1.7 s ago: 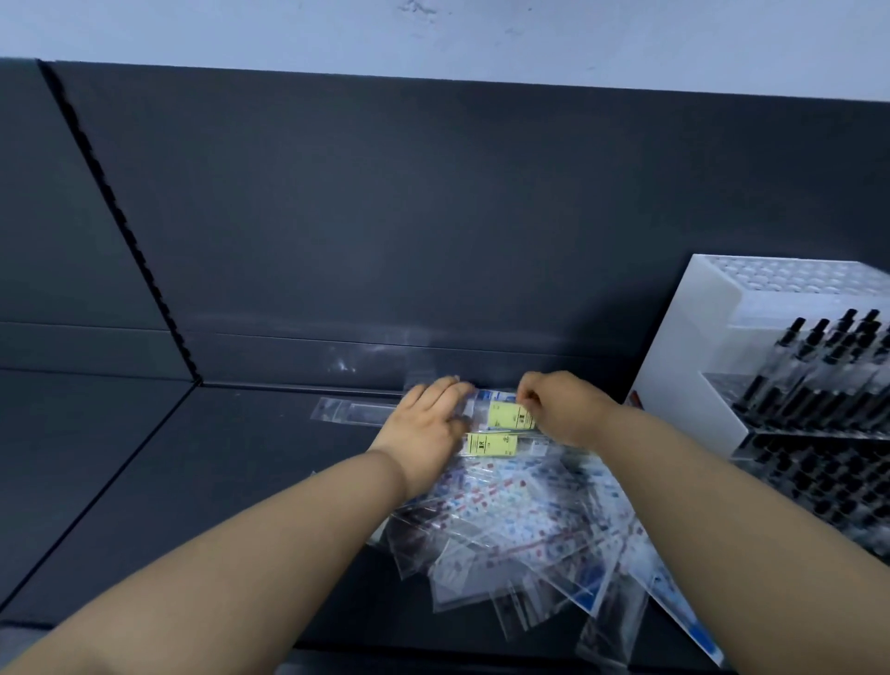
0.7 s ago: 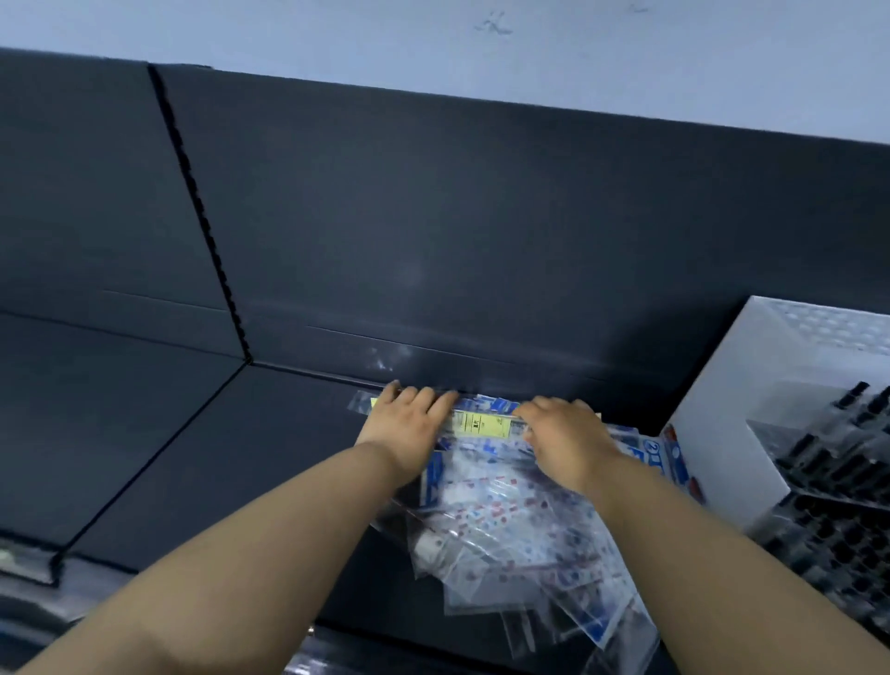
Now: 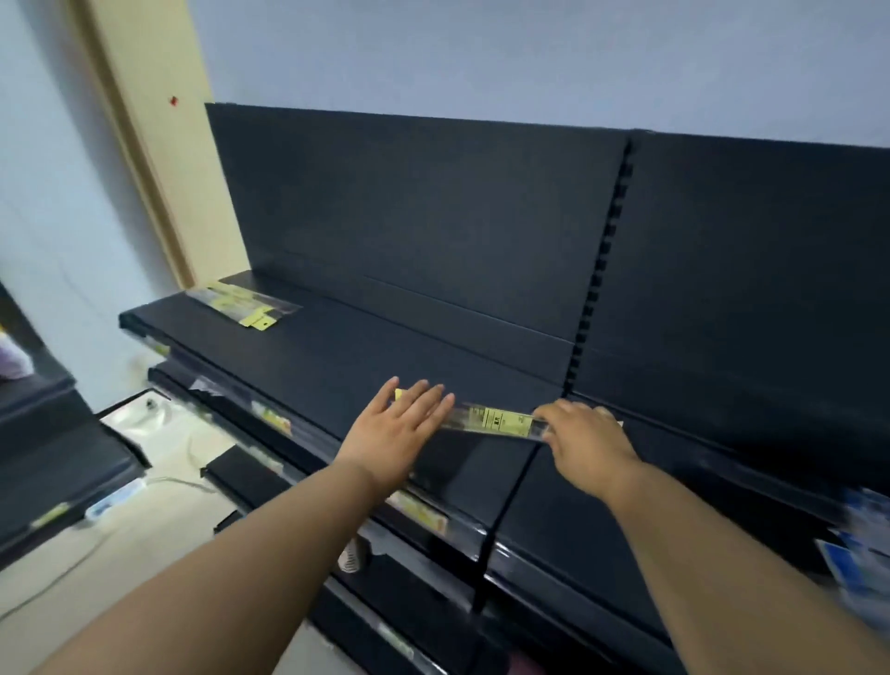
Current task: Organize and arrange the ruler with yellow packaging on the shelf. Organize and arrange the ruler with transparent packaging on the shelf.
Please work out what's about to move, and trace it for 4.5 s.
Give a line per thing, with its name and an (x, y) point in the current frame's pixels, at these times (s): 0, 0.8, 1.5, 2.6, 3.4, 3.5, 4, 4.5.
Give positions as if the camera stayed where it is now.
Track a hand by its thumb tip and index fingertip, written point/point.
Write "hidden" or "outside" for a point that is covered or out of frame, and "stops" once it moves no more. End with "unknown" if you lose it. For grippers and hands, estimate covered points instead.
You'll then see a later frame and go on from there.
rulers in yellow-labelled sleeves: (494, 420) (253, 295) (231, 291) hidden hidden hidden hidden hidden
left hand: (415, 433)/(455, 383) (204, 310)/(224, 278) (231, 284)/(251, 271) (636, 572)/(702, 546) outside outside outside outside
right hand: (548, 425)/(529, 406) (281, 307)/(283, 308) (243, 298)/(268, 286) (657, 611)/(751, 603) outside outside outside outside

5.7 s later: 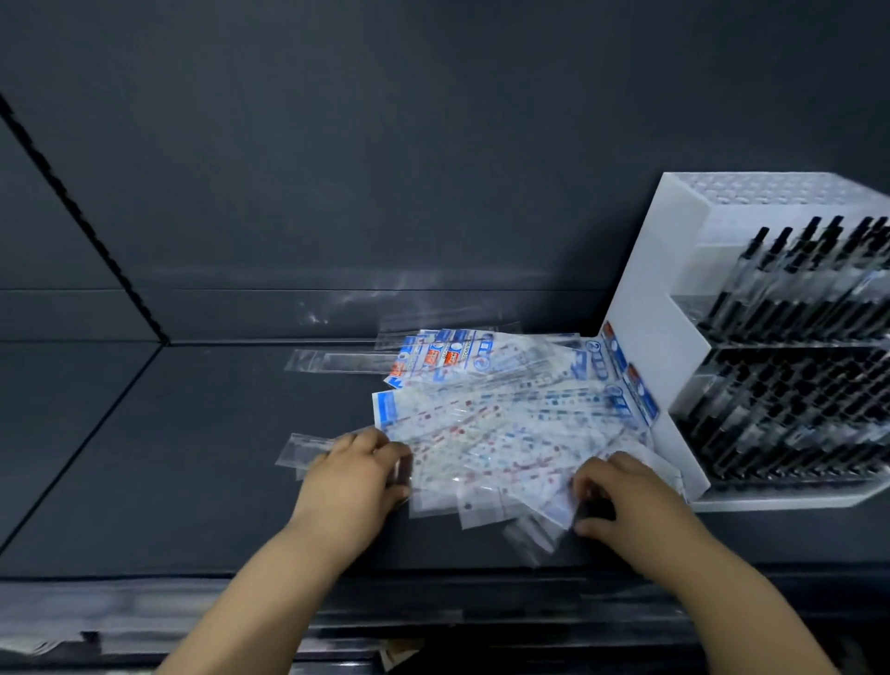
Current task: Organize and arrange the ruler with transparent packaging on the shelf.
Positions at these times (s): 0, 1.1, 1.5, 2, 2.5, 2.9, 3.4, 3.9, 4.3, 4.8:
bunch of red-patterned rulers in clear sleeves: (480, 473) (476, 463) (468, 458) (461, 460) (439, 463) (435, 470) (471, 468) (472, 467) (468, 465) (481, 471)
left hand: (414, 473)/(417, 428) (478, 413)/(453, 407) (449, 469)/(438, 409) (440, 474)/(426, 402) (413, 467)/(395, 398) (404, 479)/(403, 414) (434, 466)/(444, 418) (444, 501)/(447, 460) (424, 455)/(435, 403) (452, 461)/(458, 417)
right hand: (569, 524)/(570, 494) (496, 474)/(495, 446) (500, 492)/(499, 419) (484, 481)/(470, 401) (459, 472)/(455, 436) (464, 511)/(450, 453) (488, 481)/(494, 422) (493, 528)/(488, 458) (494, 472)/(492, 435) (512, 476)/(498, 436)

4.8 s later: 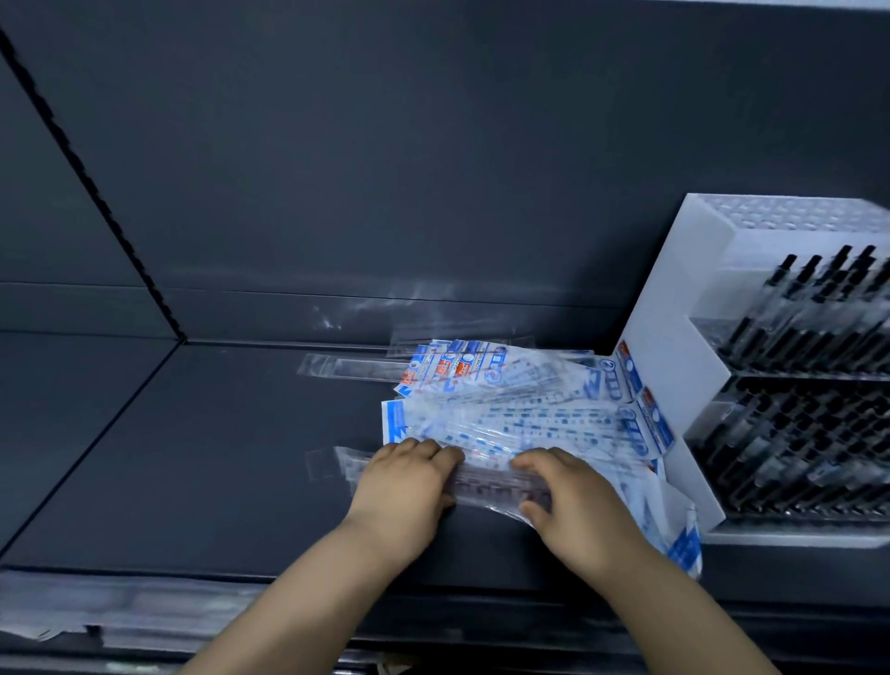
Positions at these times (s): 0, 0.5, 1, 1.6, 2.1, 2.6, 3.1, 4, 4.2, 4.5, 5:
bunch of red-patterned rulers in clear sleeves: (487, 487) (481, 504) (482, 488) (445, 448) (91, 415) outside outside outside outside outside hidden
left hand: (458, 476)/(466, 431) (436, 526)/(432, 512) (417, 510)/(444, 459) (399, 429)/(407, 397) outside outside outside outside outside outside/(65, 520) (331, 648)/(405, 580)
right hand: (518, 495)/(506, 453) (524, 550)/(513, 512) (521, 526)/(521, 486) (460, 435)/(452, 412) outside outside outside outside outside outside/(77, 530) outside/(399, 622)

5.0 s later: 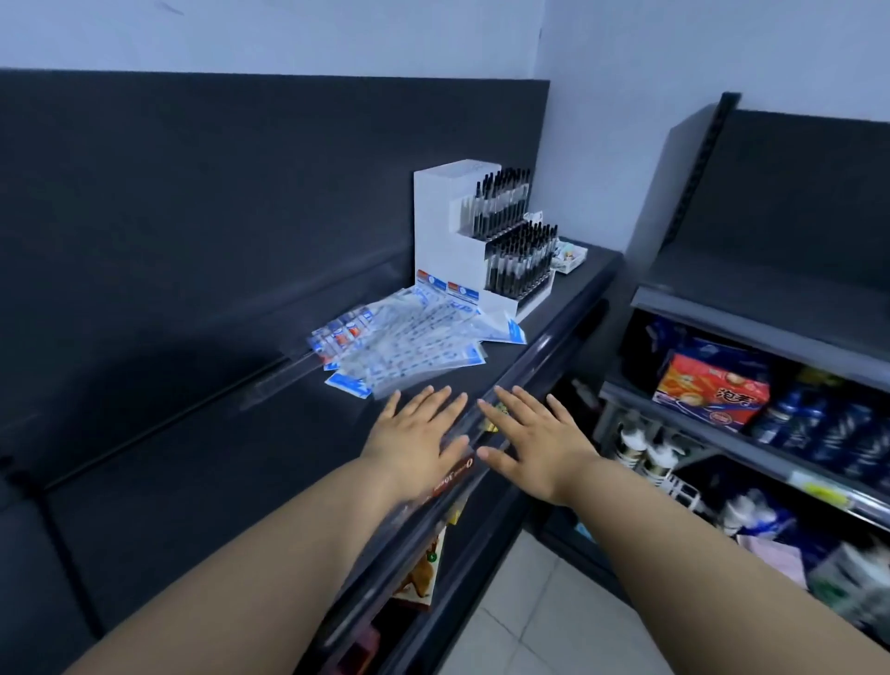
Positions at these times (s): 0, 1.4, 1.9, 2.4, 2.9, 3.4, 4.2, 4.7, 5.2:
small bunch of rulers in clear sleeves: hidden hidden hidden (404, 332) (370, 341) (364, 337) (325, 373) (315, 367) (384, 284)
blue-patterned rulers in clear sleeves: (417, 345) (408, 369) (399, 376) (387, 385) stops
left hand: (466, 428)/(465, 384) (424, 359)/(405, 349) (407, 368)/(394, 363) (380, 365)/(378, 360) (348, 350)/(340, 353) (334, 362)/(337, 355) (299, 389)/(293, 371) (286, 403)/(289, 385) (339, 312)/(349, 282)
right hand: (478, 445)/(479, 393) (447, 346)/(421, 336) (453, 347)/(428, 339) (450, 347)/(442, 336) (377, 316)/(358, 315) (367, 317)/(353, 312) (327, 328)/(326, 336) (321, 354)/(322, 365) (395, 278)/(392, 276)

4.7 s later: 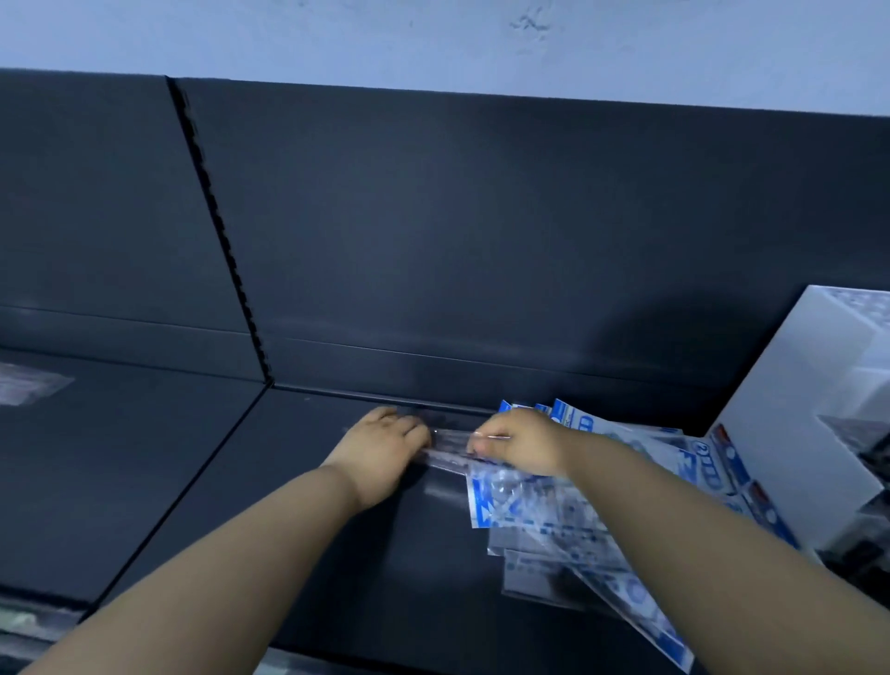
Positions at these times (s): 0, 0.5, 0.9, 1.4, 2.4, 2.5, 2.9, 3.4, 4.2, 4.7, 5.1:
small bunch of rulers in clear sleeves: (448, 450) (585, 423) (567, 567) (559, 558) (51, 468) outside outside outside outside hidden hidden
left hand: (406, 459)/(424, 444) (513, 413)/(557, 386) (514, 615)/(550, 558) (509, 559)/(540, 522) (1, 528)/(58, 424) outside outside outside outside/(23, 351) (161, 574)/(229, 512) outside/(496, 641)
right hand: (470, 440)/(470, 450) (620, 423)/(624, 417) (609, 640)/(605, 592) (592, 602)/(570, 549) (71, 480)/(83, 419) outside outside outside outside/(11, 341) (103, 599)/(228, 531) outside

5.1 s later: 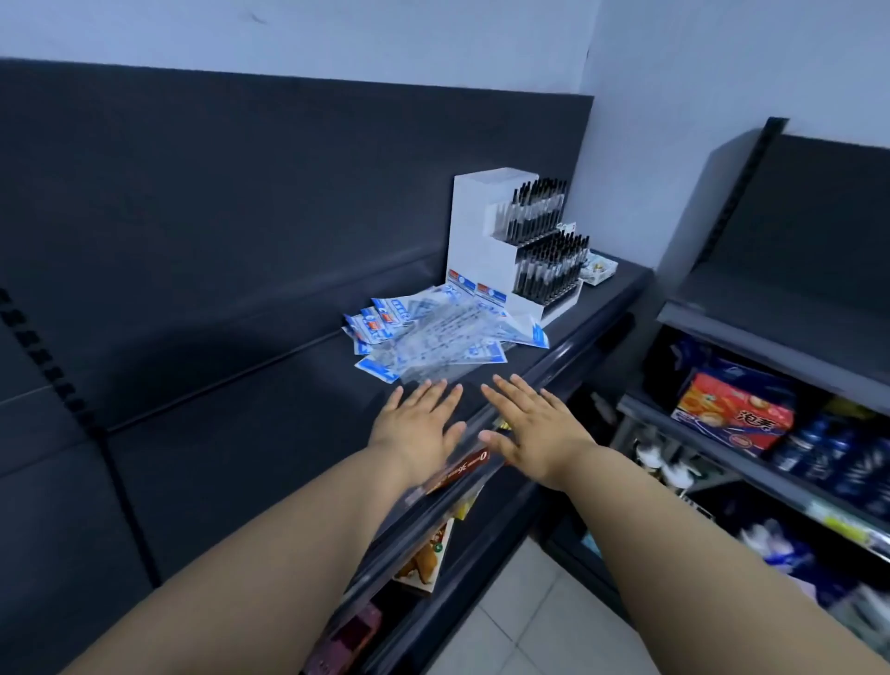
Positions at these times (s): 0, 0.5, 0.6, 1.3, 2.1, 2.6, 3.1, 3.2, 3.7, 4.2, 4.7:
left hand: (463, 414)/(459, 375) (466, 320)/(457, 301) (462, 321)/(451, 305) (426, 323)/(417, 306) (437, 341)/(430, 321) (433, 337)/(416, 319) (434, 351)/(408, 327) (434, 354)/(411, 331) (418, 354)/(410, 334) (416, 349)/(407, 338) (436, 342)/(424, 327)
right hand: (478, 430)/(481, 377) (505, 325)/(498, 294) (495, 321)/(486, 293) (456, 326)/(442, 311) (469, 352)/(463, 331) (469, 326)/(444, 322) (473, 330)/(441, 315) (475, 334)/(441, 317) (477, 320)/(444, 301) (475, 328)/(457, 306) (473, 343)/(449, 319)

